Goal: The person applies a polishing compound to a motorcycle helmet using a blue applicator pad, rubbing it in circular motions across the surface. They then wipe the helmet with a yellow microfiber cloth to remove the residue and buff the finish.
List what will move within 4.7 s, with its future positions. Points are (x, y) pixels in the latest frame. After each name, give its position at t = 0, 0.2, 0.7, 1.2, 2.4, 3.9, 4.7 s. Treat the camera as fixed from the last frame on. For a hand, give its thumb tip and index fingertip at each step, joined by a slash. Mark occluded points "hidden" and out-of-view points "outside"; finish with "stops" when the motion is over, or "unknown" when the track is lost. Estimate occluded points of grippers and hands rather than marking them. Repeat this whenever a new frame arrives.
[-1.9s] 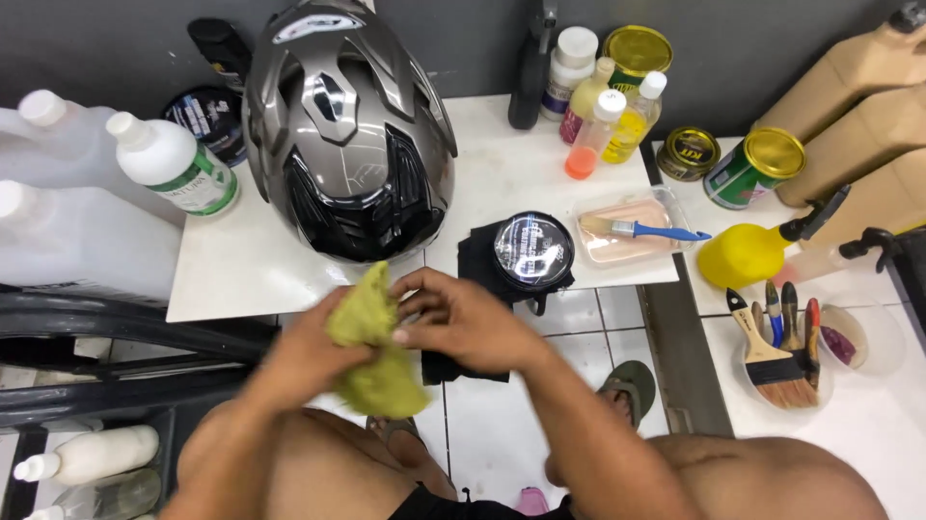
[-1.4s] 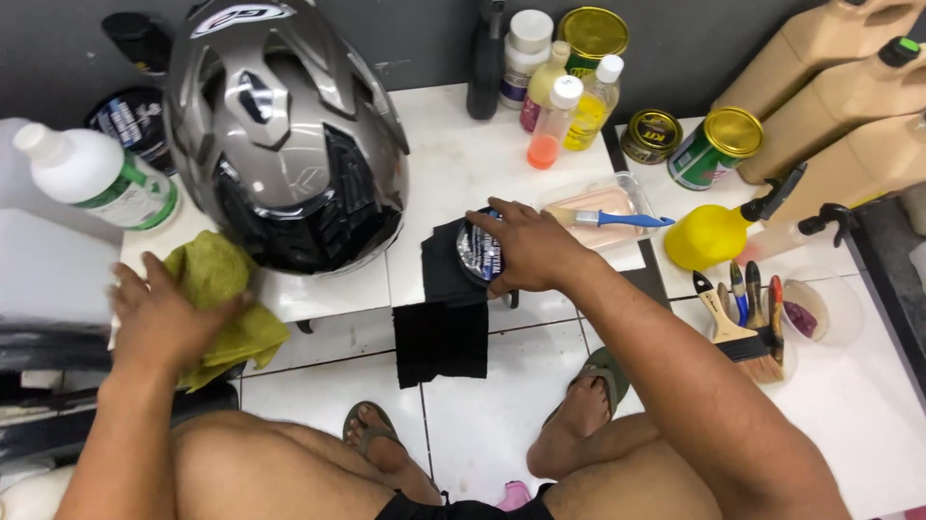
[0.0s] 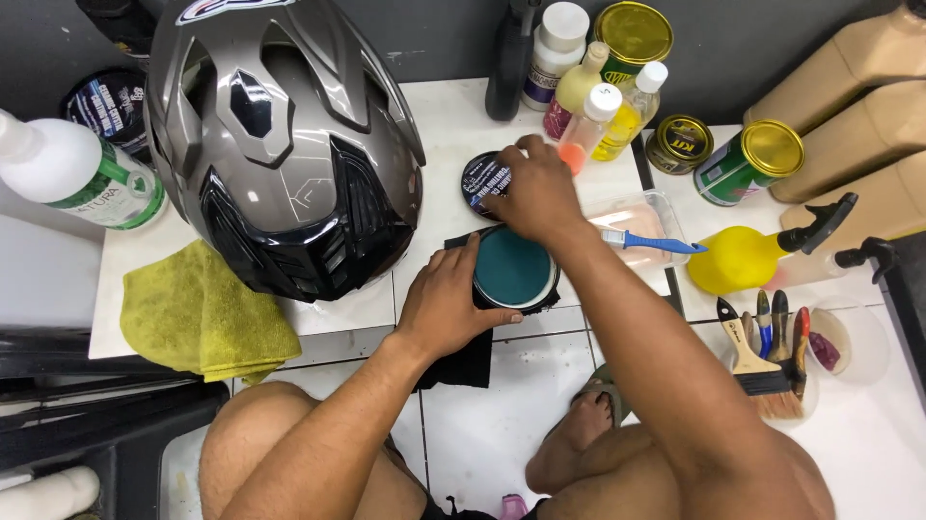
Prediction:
round blue applicator pad: (512, 266) (513, 267) (511, 270) (526, 276) (439, 233) (376, 231) (355, 286)
left hand: (520, 313)/(474, 235) (522, 312)/(475, 235) (520, 317)/(478, 241) (500, 269)/(484, 249) (221, 208)/(145, 149) (245, 223)/(165, 172) (259, 222)/(168, 171)
right hand: (482, 200)/(502, 165) (514, 248)/(534, 240) (530, 239)/(537, 242) (544, 228)/(539, 227) (427, 262)/(433, 208) (369, 252)/(373, 211) (351, 311)/(336, 274)

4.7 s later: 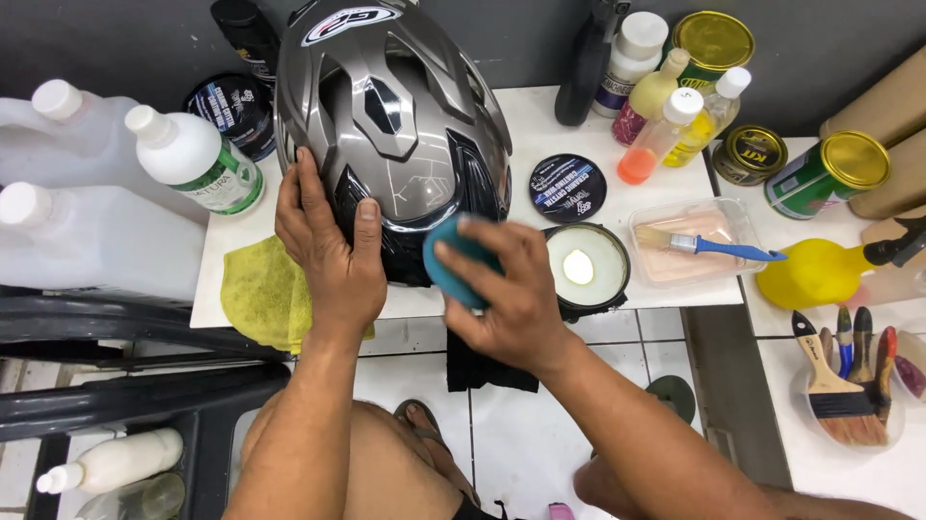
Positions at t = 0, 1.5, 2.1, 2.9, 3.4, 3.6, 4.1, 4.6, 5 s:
round blue applicator pad: (463, 260) (492, 271) (478, 241) (342, 185) (343, 231) (326, 203) (500, 193) (475, 279) (503, 254)
left hand: (370, 203)/(302, 153) (368, 200)/(302, 153) (365, 199)/(300, 150) (253, 208)/(272, 160) (212, 208)/(296, 172) (214, 208)/(298, 177) (313, 188)/(301, 179) (328, 186)/(308, 181) (333, 188)/(308, 181)
right hand: (445, 289)/(437, 252) (476, 290)/(466, 258) (464, 265)/(453, 232) (335, 213)/(329, 175) (357, 284)/(353, 270) (326, 238)/(320, 226) (488, 215)/(490, 172) (460, 304)/(463, 279) (487, 264)/(499, 246)

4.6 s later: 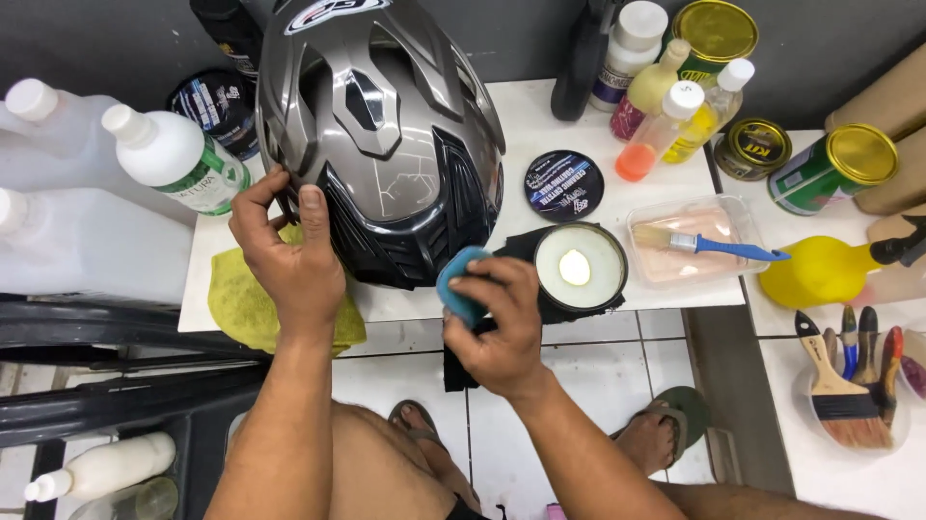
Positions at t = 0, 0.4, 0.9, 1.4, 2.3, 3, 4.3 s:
round blue applicator pad: (466, 283) (495, 256) (472, 280) (456, 276) (493, 247) (485, 247) (502, 232)
left hand: (309, 188)/(288, 183) (314, 190)/(288, 183) (288, 193)/(287, 181) (280, 199)/(290, 184) (351, 201)/(286, 185) stops
right hand: (451, 308)/(453, 283) (479, 267)/(490, 248) (451, 293)/(464, 274) (446, 289)/(432, 273) (475, 256)/(478, 236) (474, 256)/(467, 236) (498, 240)/(485, 225)

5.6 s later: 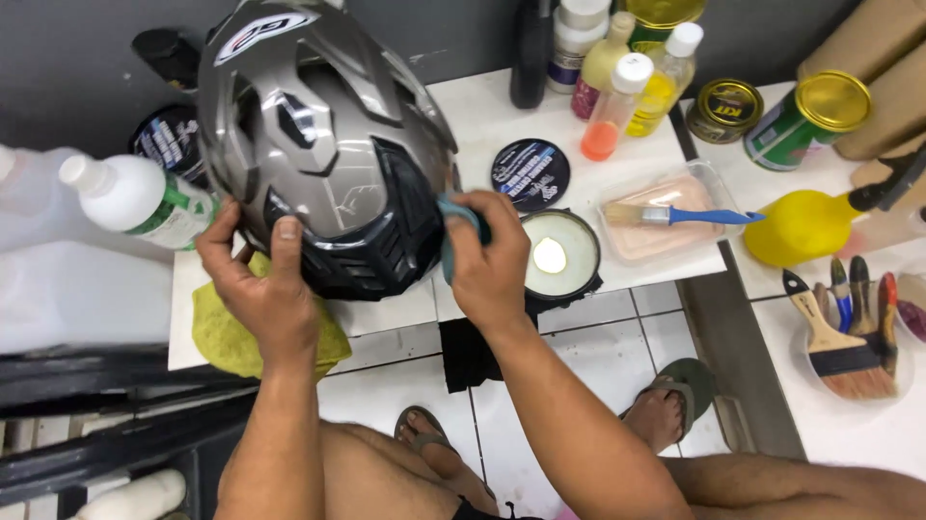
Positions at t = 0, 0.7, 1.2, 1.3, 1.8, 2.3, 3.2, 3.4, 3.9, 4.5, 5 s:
gray motorcycle helmet: (327, 150) (332, 151) (323, 146) (319, 143) (319, 139) (302, 170) (341, 231) (363, 231) (366, 229) (372, 221) (354, 220)
round blue applicator pad: (462, 234) (474, 278) (446, 217) (440, 206) (432, 180) (426, 180) (457, 237) (466, 259) (457, 260) (535, 266) (471, 276)
left hand: (298, 219)/(241, 211) (210, 253)/(218, 246) (294, 280)/(349, 274) (269, 266)/(348, 277) (273, 256)/(345, 258) (257, 289)/(360, 280) (270, 331)/(346, 284) (279, 335)/(344, 288) (303, 349)/(358, 286) (312, 350)/(389, 279) (318, 353)/(364, 293)
right hand: (456, 217)/(453, 205) (467, 271)/(474, 254) (411, 221)/(432, 191) (405, 211)/(425, 183) (393, 194)/(419, 162) (386, 193)/(413, 163) (412, 242)/(443, 209) (453, 267)/(451, 249) (443, 267)/(435, 250) (514, 264)/(525, 236) (297, 323)/(308, 327)

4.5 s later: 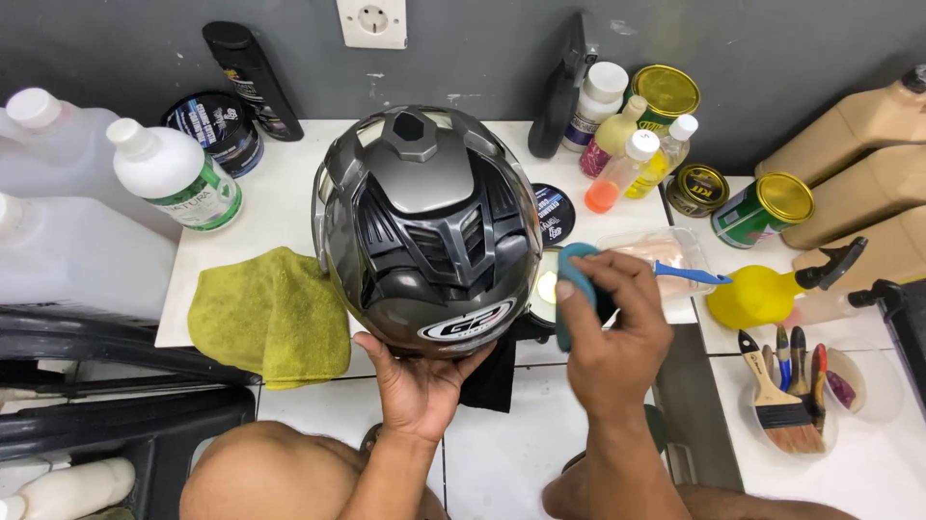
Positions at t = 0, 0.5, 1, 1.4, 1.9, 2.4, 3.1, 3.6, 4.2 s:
round blue applicator pad: (582, 289) (536, 287) (481, 285) (454, 306) (382, 258) (461, 265) (565, 275) (527, 235) (539, 234)
left hand: (359, 339)/(419, 288) (370, 341)/(412, 294) (373, 336)/(434, 296) (375, 333)/(428, 294) (408, 319)/(378, 313) (369, 330)/(422, 299) (346, 299)/(419, 285) (345, 313)/(421, 286) (404, 324)/(413, 295)
right hand: (563, 285)/(576, 262) (384, 305)/(393, 309) (454, 293)/(460, 277) (434, 322)/(431, 314) (363, 304)/(367, 306) (352, 310)/(361, 307) (545, 277)/(566, 252) (498, 264)/(509, 233) (526, 238)/(539, 206)

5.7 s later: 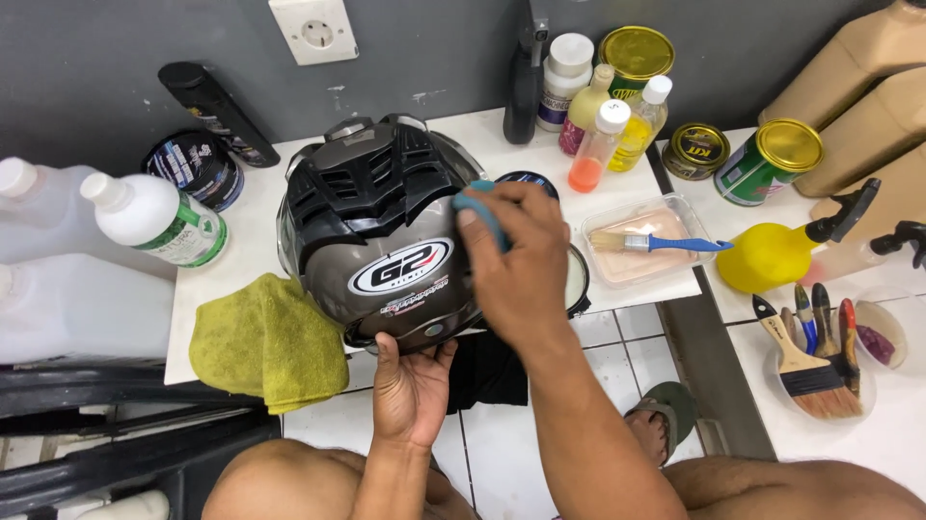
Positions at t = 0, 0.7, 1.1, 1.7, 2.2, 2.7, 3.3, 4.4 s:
gray motorcycle helmet: (386, 234) (386, 235) (374, 235) (377, 232) (384, 225) (378, 232) (385, 230) (400, 215)
round blue applicator pad: (482, 215) (429, 245) (395, 284) (330, 300) (345, 271) (361, 241) (460, 299) (393, 326)
left hand: (381, 336)/(399, 303) (422, 334)/(417, 295) (416, 326)/(398, 301) (399, 321)/(391, 289) (399, 316)/(387, 289) (411, 327)/(403, 296) (409, 328)/(404, 316) (329, 345)/(411, 303)
right hand: (467, 213)/(461, 193) (397, 267)/(389, 243) (381, 324)/(360, 308) (326, 350)/(318, 338) (332, 373)/(346, 365) (348, 291)/(331, 282) (443, 311)/(433, 296) (359, 357)/(371, 373)

